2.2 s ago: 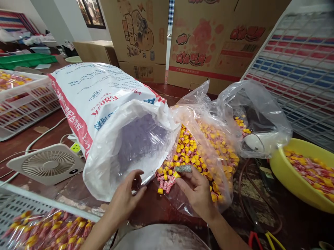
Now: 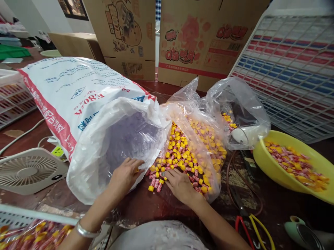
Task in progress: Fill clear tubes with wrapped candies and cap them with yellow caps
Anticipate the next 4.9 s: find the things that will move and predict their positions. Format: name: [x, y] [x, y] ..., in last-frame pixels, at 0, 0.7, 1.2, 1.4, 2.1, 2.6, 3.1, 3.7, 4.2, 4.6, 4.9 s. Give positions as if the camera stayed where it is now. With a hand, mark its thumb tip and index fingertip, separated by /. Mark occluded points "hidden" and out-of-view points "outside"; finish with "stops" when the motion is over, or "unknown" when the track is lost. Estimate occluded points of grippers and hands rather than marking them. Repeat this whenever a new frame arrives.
clear tube: [146, 196] [142, 197] [139, 199] [138, 200] [134, 204] hidden hidden hidden hidden hidden hidden
pink candy with yellow cap: [148, 186] [144, 188] [135, 162] [134, 161] [136, 194] hidden hidden hidden hidden hidden hidden
pink candy with yellow cap: hidden [154, 184] [151, 187] [149, 187] [144, 191] hidden hidden hidden hidden hidden hidden
clear tube: hidden [154, 198] [150, 202] [148, 204] [140, 210] hidden hidden hidden hidden hidden hidden
pink candy with yellow cap: hidden hidden hidden hidden hidden hidden hidden hidden [155, 176] [152, 183] [129, 177]
clear tube: hidden hidden hidden hidden hidden hidden hidden hidden [145, 185] [151, 196] hidden
left hand: [143, 169]/[145, 165] [160, 188]/[161, 186] [136, 162]/[133, 159] [137, 163]/[134, 158] [153, 198]/[153, 193] unknown
right hand: [168, 180]/[164, 179] [146, 206]/[149, 182] [165, 178]/[167, 180] [161, 184]/[163, 183] [146, 212]/[150, 182] [157, 187]/[159, 177] [155, 188]/[151, 188] [169, 176]/[171, 180] [159, 175]/[159, 172] [143, 205]/[149, 181] [154, 189]/[156, 167]

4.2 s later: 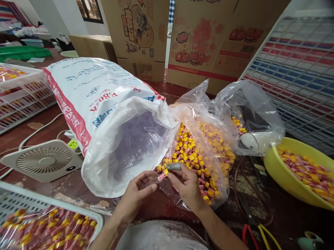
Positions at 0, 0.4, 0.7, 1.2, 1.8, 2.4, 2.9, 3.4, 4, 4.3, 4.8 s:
pink candy with yellow cap: [164, 174] [160, 181] [138, 173] [137, 180] [147, 188] [135, 175] [131, 187] [135, 183] [138, 194] [135, 194] [71, 234]
clear tube: [153, 182] [159, 193] hidden hidden hidden hidden hidden hidden [136, 203] [134, 203] hidden
pink candy with yellow cap: hidden hidden hidden [167, 175] [159, 181] [142, 170] [135, 183] [139, 176] [147, 189] [143, 188] [77, 222]
clear tube: hidden hidden hidden [145, 177] [153, 190] hidden hidden hidden [143, 199] [143, 200] hidden
pink candy with yellow cap: hidden hidden hidden hidden hidden hidden hidden [167, 171] [160, 175] [151, 186] [83, 217]
clear tube: hidden hidden hidden hidden hidden hidden hidden [146, 180] [151, 199] [151, 202] hidden
left hand: [159, 184]/[158, 177] [163, 185]/[162, 185] [146, 174]/[145, 172] [145, 179]/[147, 173] [160, 189]/[160, 186] [144, 175]/[144, 173] [126, 187]/[138, 178] [141, 182]/[144, 174] [155, 194]/[154, 196] [151, 193]/[153, 187] [83, 232]/[88, 219]
right hand: [168, 173]/[167, 171] [151, 202]/[157, 179] [161, 187]/[164, 166] [168, 175]/[166, 177] [163, 178]/[163, 179] [159, 187]/[162, 169] [162, 176]/[163, 173] [165, 174]/[165, 171] [159, 177]/[158, 174] [146, 212]/[150, 184] [162, 193]/[160, 174]

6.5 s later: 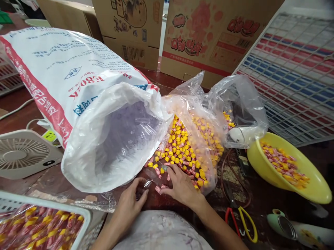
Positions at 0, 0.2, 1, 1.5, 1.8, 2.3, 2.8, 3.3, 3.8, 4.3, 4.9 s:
clear tube: [147, 185] [148, 188] [152, 185] [153, 188] [153, 190] [153, 194] [162, 189] [165, 200] [157, 189] [157, 194] hidden
pink candy with yellow cap: hidden hidden hidden hidden hidden hidden hidden hidden hidden [158, 181] [131, 162]
left hand: [147, 190]/[147, 183] [151, 192]/[149, 186] [155, 191]/[153, 189] [178, 146]/[177, 143] unknown
right hand: [160, 190]/[164, 173] [160, 188]/[163, 176] [166, 188]/[162, 185] [204, 137]/[204, 136] [247, 109]/[242, 115] [206, 193]/[203, 184] [211, 168]/[208, 174] [206, 188]/[208, 189] [179, 171]/[181, 171] [155, 201]/[158, 182] [186, 168]/[187, 167]

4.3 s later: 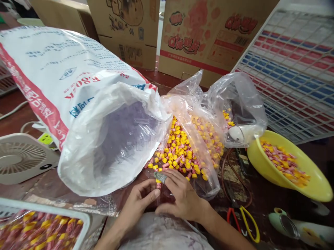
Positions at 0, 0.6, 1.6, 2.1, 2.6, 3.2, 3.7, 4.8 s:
clear tube: [158, 197] hidden [143, 190] [136, 188] [129, 185] [131, 192] hidden [129, 196]
pink candy with yellow cap: [159, 183] [130, 164] [145, 181] [122, 165] [130, 175] [127, 177] [119, 156] [127, 181]
pink candy with yellow cap: hidden hidden [156, 179] [124, 160] [140, 171] [138, 172] [119, 151] [137, 174]
clear tube: hidden hidden [156, 192] [148, 189] [139, 185] [139, 185] hidden [137, 191]
pink candy with yellow cap: hidden hidden hidden hidden hidden hidden [172, 174] [147, 175]
left hand: [163, 190]/[161, 192] [126, 166]/[133, 163] [159, 183]/[159, 186] [124, 166]/[125, 163] [146, 177]/[145, 172] [139, 172]/[149, 167] [117, 158]/[119, 152] [148, 180]/[147, 176]
right hand: [155, 204]/[158, 184] [187, 169]/[188, 168] [150, 202]/[154, 177] [179, 169]/[181, 162] [174, 176]/[177, 182] [173, 187]/[172, 188] [172, 176]/[174, 179] [142, 200]/[146, 171]

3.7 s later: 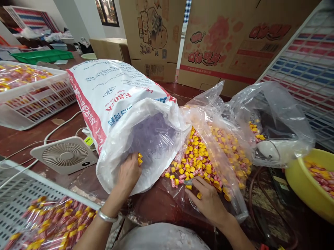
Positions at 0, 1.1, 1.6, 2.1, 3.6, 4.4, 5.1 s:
pink candy with yellow cap: [140, 161] [148, 186] hidden hidden hidden hidden hidden
pink candy with yellow cap: [140, 156] [157, 181] hidden hidden hidden hidden hidden
pink candy with yellow cap: [189, 186] [166, 184] hidden hidden hidden hidden hidden
pink candy with yellow cap: hidden hidden hidden hidden [160, 175] [147, 173] [160, 187]
clear tube: hidden hidden hidden hidden [158, 182] [158, 189] [158, 197]
left hand: [138, 162]/[140, 157] [167, 188]/[166, 184] unknown
right hand: [189, 188]/[191, 192] [160, 207]/[165, 180] [185, 187]/[186, 180] [188, 184]/[185, 184] [172, 198]/[176, 169] [180, 182]/[179, 181] [163, 202]/[166, 182]

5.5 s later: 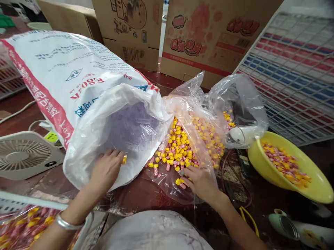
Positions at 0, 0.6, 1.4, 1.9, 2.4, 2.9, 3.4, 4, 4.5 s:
pink candy with yellow cap: [124, 160] [128, 169] [132, 187] hidden hidden hidden hidden hidden hidden
pink candy with yellow cap: [125, 157] [135, 165] [140, 182] hidden hidden hidden hidden hidden hidden
pink candy with yellow cap: hidden [170, 165] [148, 178] hidden hidden hidden hidden hidden hidden
clear tube: hidden [144, 167] [150, 193] hidden hidden hidden hidden hidden hidden
pink candy with yellow cap: hidden hidden hidden hidden hidden hidden [166, 178] [149, 170] [161, 160]
clear tube: hidden hidden hidden hidden hidden hidden hidden [150, 184] [160, 172]
left hand: [119, 159]/[125, 160] [141, 169]/[140, 169] [149, 184]/[154, 181] unknown
right hand: [181, 177]/[182, 177] [170, 167]/[169, 163] [141, 204]/[148, 175] [178, 180]/[179, 176] [179, 180]/[176, 182] [180, 183]/[175, 180] [168, 176]/[168, 179] [144, 198]/[147, 165] [155, 182]/[161, 160]

